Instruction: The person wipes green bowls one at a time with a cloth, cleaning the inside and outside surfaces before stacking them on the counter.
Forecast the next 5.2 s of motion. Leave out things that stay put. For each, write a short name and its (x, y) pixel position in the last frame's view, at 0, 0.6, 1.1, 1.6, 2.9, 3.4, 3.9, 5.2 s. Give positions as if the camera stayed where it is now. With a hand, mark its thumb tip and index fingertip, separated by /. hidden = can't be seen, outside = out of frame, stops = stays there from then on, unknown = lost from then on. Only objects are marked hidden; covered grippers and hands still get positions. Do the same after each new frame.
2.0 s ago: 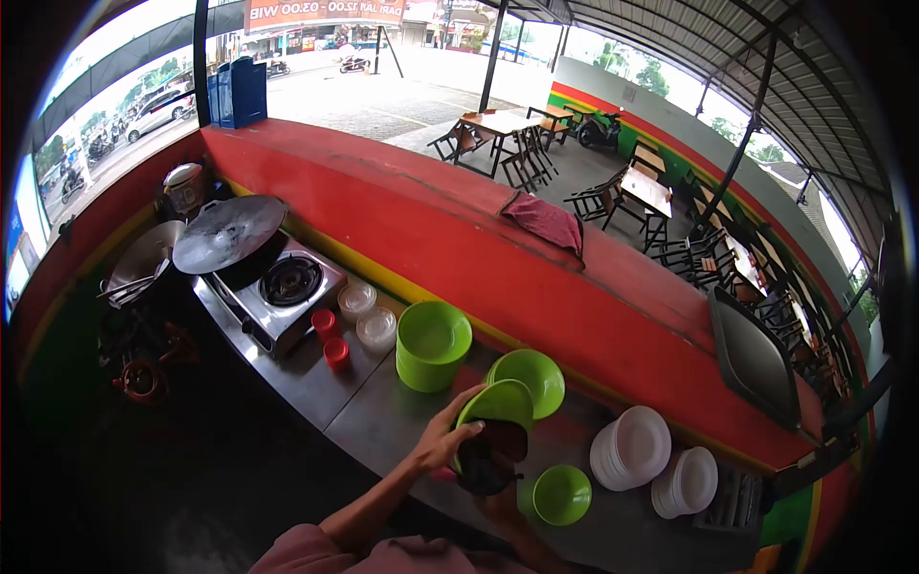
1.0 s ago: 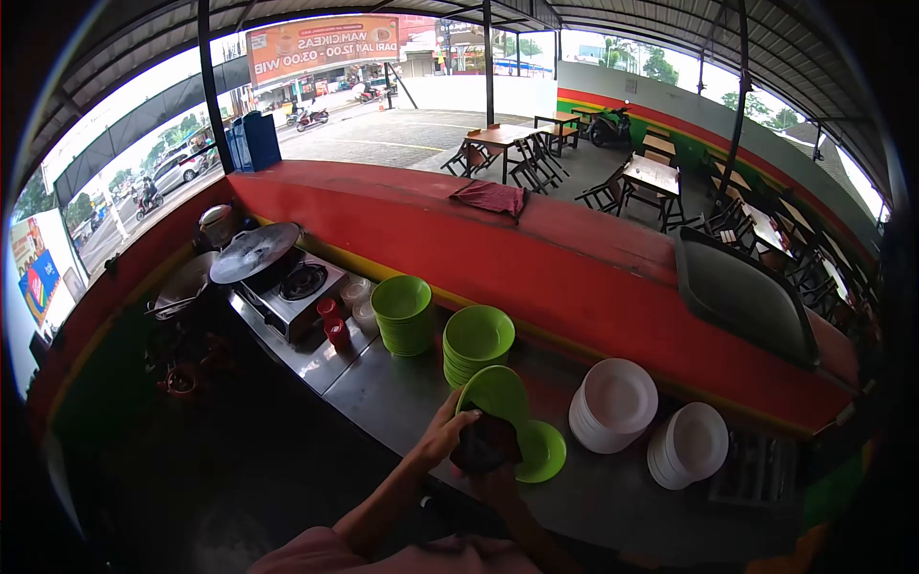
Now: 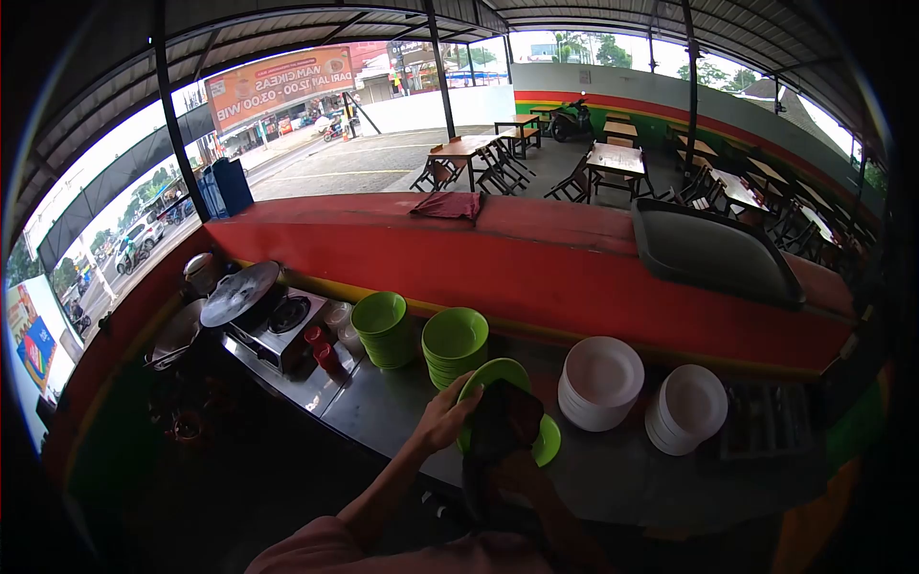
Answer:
dark cloth with pink side: (504, 422) (516, 423) (515, 441) (527, 468) (556, 445) (568, 457) (558, 499) (609, 472)
green bowl: (492, 396) (501, 410) (509, 406) (518, 411) (527, 435) (571, 445) (575, 447) (554, 478)
left hand: (479, 392)/(477, 374) (492, 409)/(488, 378) (498, 406)/(488, 378) (453, 398)/(467, 395) (480, 395)/(505, 397) (566, 453)/(549, 467) (542, 456)/(541, 470) (510, 443)/(543, 473)
right hand: (488, 480)/(483, 465) (487, 452)/(493, 423) (479, 464)/(495, 441) (533, 453)/(536, 442) (521, 458)/(554, 427) (584, 437)/(578, 422) (592, 449)/(574, 437) (627, 463)/(607, 450)

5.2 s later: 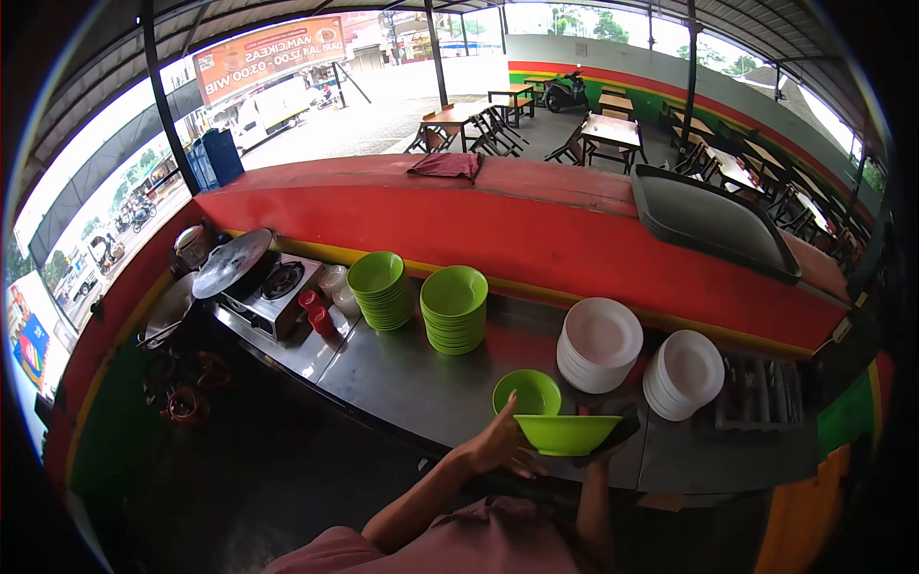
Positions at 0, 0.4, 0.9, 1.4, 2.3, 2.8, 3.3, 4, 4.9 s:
dark cloth with pink side: (615, 430) (574, 443) (560, 440) (558, 441) (550, 440) (511, 408) (490, 411) (483, 428) (481, 375)
green bowl: (566, 432) (543, 412) (525, 405) (527, 402) stops
left hand: (517, 398)/(549, 430) (516, 419)/(517, 405) (513, 415)/(502, 403) (512, 412)/(493, 411) (502, 418)/(507, 429) (495, 424)/(493, 415) (480, 391)/(481, 379) (476, 389)/(472, 382) (420, 358)/(421, 356)
right hand: (632, 422)/(613, 408) (592, 421)/(577, 413) (580, 413)/(559, 408) (581, 417)/(562, 413) (578, 419)/(556, 418) (537, 384)/(512, 378) (518, 391)/(487, 396) (510, 414)/(487, 420) (504, 356)/(482, 352)

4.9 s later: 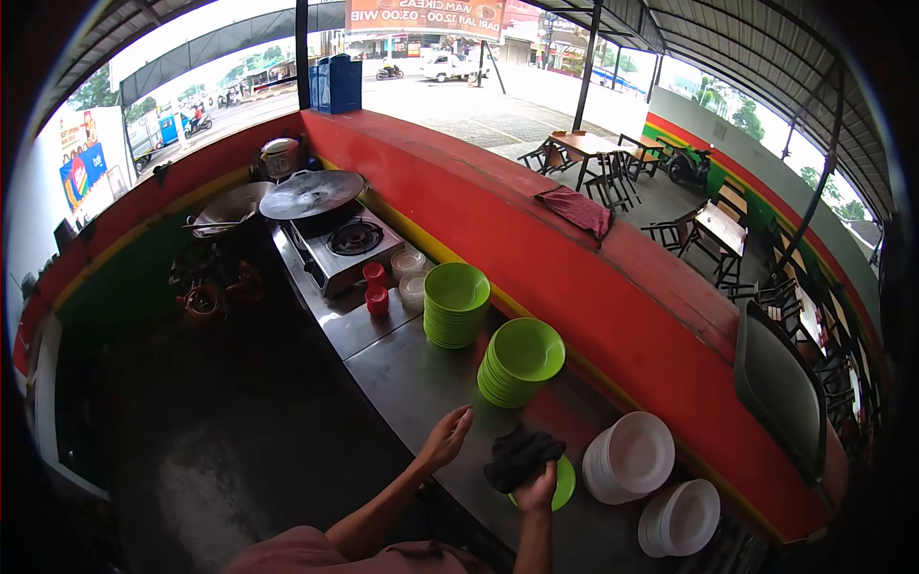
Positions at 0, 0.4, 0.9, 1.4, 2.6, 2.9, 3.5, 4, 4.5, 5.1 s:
dark cloth with pink side: (520, 458) (546, 404) (567, 401) (562, 390) (549, 400) (555, 365) (443, 452) (369, 498) (372, 503) (362, 499)
green bowl: (527, 350) (527, 350) (530, 351) (527, 350) (515, 334) (519, 353) (470, 456) (389, 489) (391, 512) (392, 501)
left hand: (470, 415)/(470, 407) (480, 350)/(471, 339) (519, 343)/(506, 317) (503, 339)/(512, 314) (491, 303)/(503, 303) (497, 322)/(512, 323) (444, 416)/(467, 417) (372, 450)/(396, 455) (369, 472)/(398, 478) (361, 486)/(403, 470)
right hand: (550, 451)/(532, 436) (563, 403)/(556, 391) (566, 395)/(565, 397) (560, 386)/(560, 389) (552, 404)/(560, 407) (532, 390)/(543, 387) (404, 466)/(426, 455) (335, 521)/(352, 498) (336, 508)/(346, 497) (333, 499)/(347, 494)

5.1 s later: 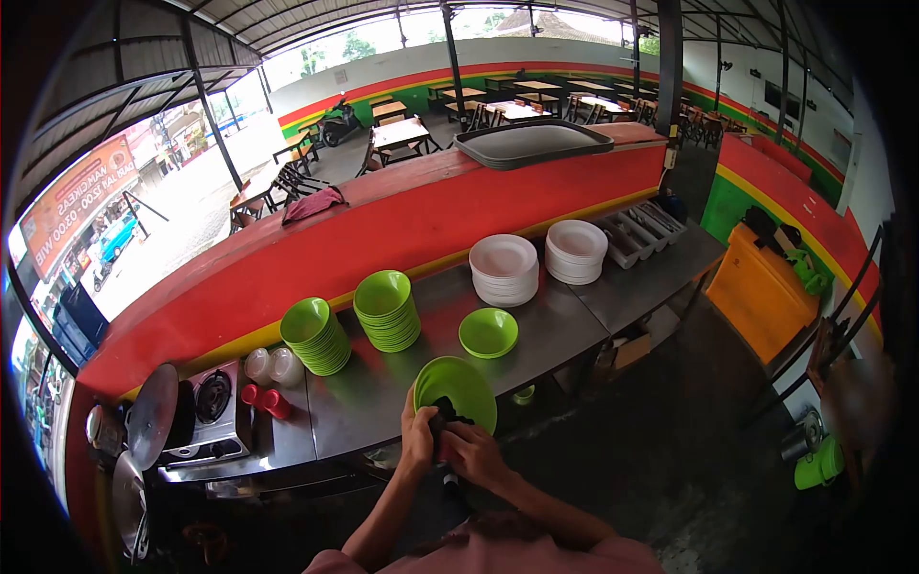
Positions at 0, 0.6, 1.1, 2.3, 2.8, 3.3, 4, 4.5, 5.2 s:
dark cloth with pink side: (448, 423) (433, 423) (440, 419) (414, 375) (416, 430) (420, 392) (454, 423) (445, 386) (461, 410)
green bowl: (455, 397) (443, 401) (447, 396) (390, 357) (398, 408) (406, 354) (441, 396) (432, 348) (451, 378)
left hand: (435, 411)/(430, 379) (426, 421)/(410, 385) (445, 423)/(417, 388) (389, 383)/(370, 358) (383, 415)/(381, 410) (380, 356)/(392, 355) (420, 396)/(427, 398) (426, 364)/(405, 344) (449, 389)/(429, 372)
right hand: (444, 456)/(441, 434) (428, 459)/(427, 439) (435, 448)/(436, 431) (420, 406)/(413, 395) (430, 454)/(420, 439) (426, 405)/(420, 391) (471, 445)/(461, 431) (446, 409)/(441, 396) (462, 436)/(461, 422)

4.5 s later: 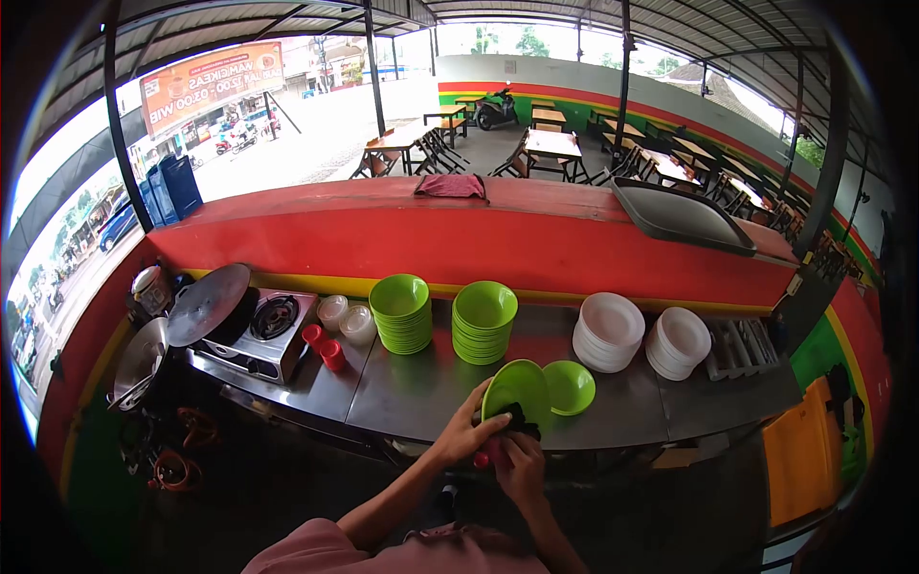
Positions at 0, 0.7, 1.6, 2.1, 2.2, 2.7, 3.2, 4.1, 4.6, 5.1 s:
dark cloth with pink side: (508, 435) (508, 460) (476, 487) (533, 520) (552, 517) (582, 487) (542, 380) (571, 321) (613, 340) (628, 372)
green bowl: (517, 399) (517, 431) (493, 453) (535, 464) (558, 465) (543, 459) (506, 405) (574, 308) (606, 347) (603, 372)
left hand: (504, 414)/(493, 381) (510, 440)/(498, 412) (477, 455)/(478, 433) (515, 450)/(517, 449) (511, 441)/(517, 439) (526, 422)/(530, 434) (525, 356)/(518, 384) (557, 288)/(555, 320) (600, 306)/(585, 321) (575, 349)/(594, 359)
right hand: (497, 456)/(499, 443) (495, 483)/(502, 472) (468, 501)/(471, 491) (526, 519)/(530, 509) (557, 512)/(566, 491) (601, 467)/(588, 448) (536, 392)/(541, 396) (552, 322)/(561, 313) (625, 337)/(614, 337) (619, 369)/(615, 370)

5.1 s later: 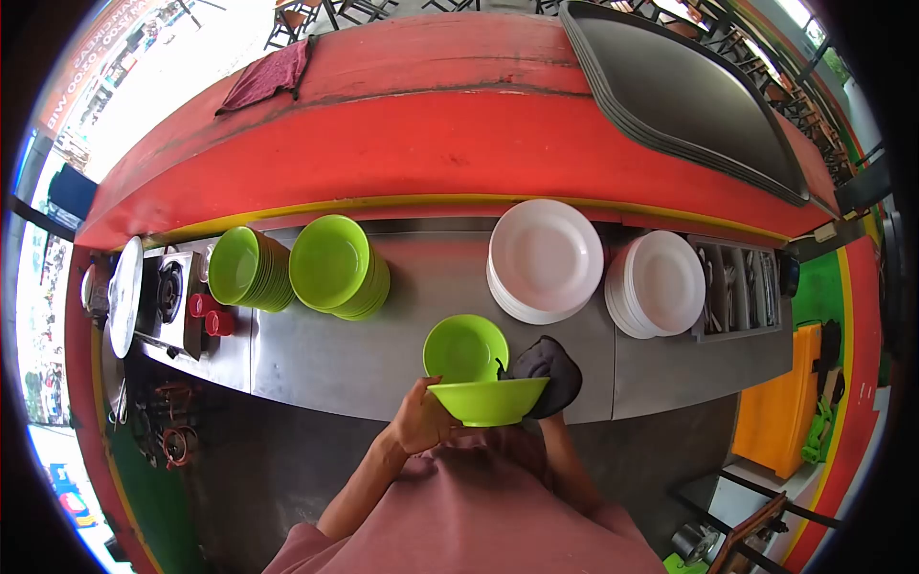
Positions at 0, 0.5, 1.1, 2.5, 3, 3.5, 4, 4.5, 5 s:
dark cloth with pink side: (547, 375) (529, 356) (537, 366) (373, 288) (356, 298) (327, 334) (407, 479) (440, 502) (437, 514)
green bowl: (488, 400) (467, 362) (467, 355) (460, 358) (460, 358) (460, 358) hidden hidden hidden
green bowl: (329, 261) (329, 261) (329, 261) (329, 260) (324, 268) (287, 309) (409, 450) (416, 494) (424, 511)
left hand: (435, 375)/(475, 379) (430, 360)/(429, 346) (433, 357)/(426, 346) (313, 268)/(277, 256) (306, 284)/(278, 254) (260, 326)/(249, 292) (367, 460)/(369, 425) (376, 508)/(381, 467) (404, 538)/(396, 493)
right hand: (532, 369)/(527, 366) (528, 341)/(515, 335) (543, 338)/(538, 349) (377, 251)/(366, 251) (355, 270)/(345, 264) (310, 332)/(312, 298) (391, 496)/(391, 487) (427, 516)/(422, 510) (423, 524)/(421, 520)

